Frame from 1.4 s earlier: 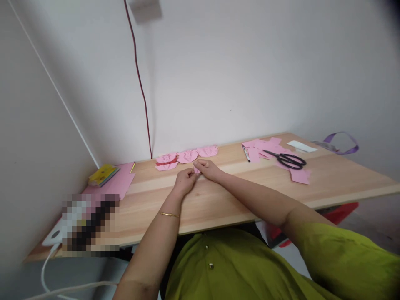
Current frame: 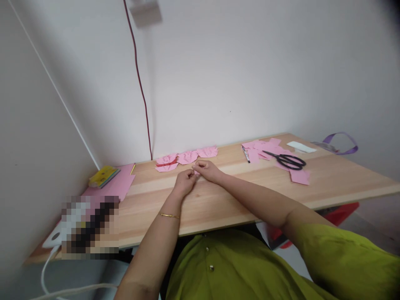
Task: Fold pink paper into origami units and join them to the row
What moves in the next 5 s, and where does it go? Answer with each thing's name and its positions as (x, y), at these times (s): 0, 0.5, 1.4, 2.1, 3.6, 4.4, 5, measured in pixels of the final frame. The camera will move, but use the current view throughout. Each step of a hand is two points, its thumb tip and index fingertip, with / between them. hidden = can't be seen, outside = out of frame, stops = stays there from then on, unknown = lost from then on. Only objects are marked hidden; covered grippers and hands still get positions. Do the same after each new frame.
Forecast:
right hand: (193, 167)/(197, 172) (192, 168)/(195, 169) (197, 158)/(196, 170) (192, 168)/(195, 171) (193, 165)/(197, 171) (192, 169)/(195, 171) (194, 164)/(199, 172)

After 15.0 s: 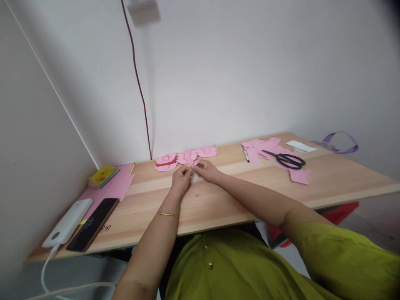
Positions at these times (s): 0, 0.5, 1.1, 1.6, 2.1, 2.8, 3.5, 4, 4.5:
small folded pink paper: (193, 166) (191, 166) (192, 166) (192, 166) (192, 166) (193, 166) (191, 165) (195, 167) (200, 170)
right hand: (191, 167)/(194, 170) (192, 167)/(194, 169) (192, 168)/(193, 170) (192, 168)/(193, 170) (192, 169)/(192, 170) (192, 169)/(192, 170) (191, 166)/(194, 168) (195, 160)/(197, 168) (198, 157)/(200, 160)

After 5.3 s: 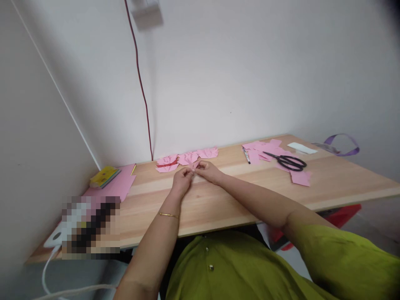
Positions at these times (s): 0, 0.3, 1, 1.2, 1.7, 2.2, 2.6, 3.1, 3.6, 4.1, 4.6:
left hand: (194, 173)/(194, 174) (195, 171)/(194, 170) (191, 172)/(193, 167) (191, 172)/(193, 167) (190, 170)/(191, 169) (189, 169)/(191, 167) (191, 169)/(193, 169) (191, 170)/(191, 173) (193, 171)/(192, 174) stops

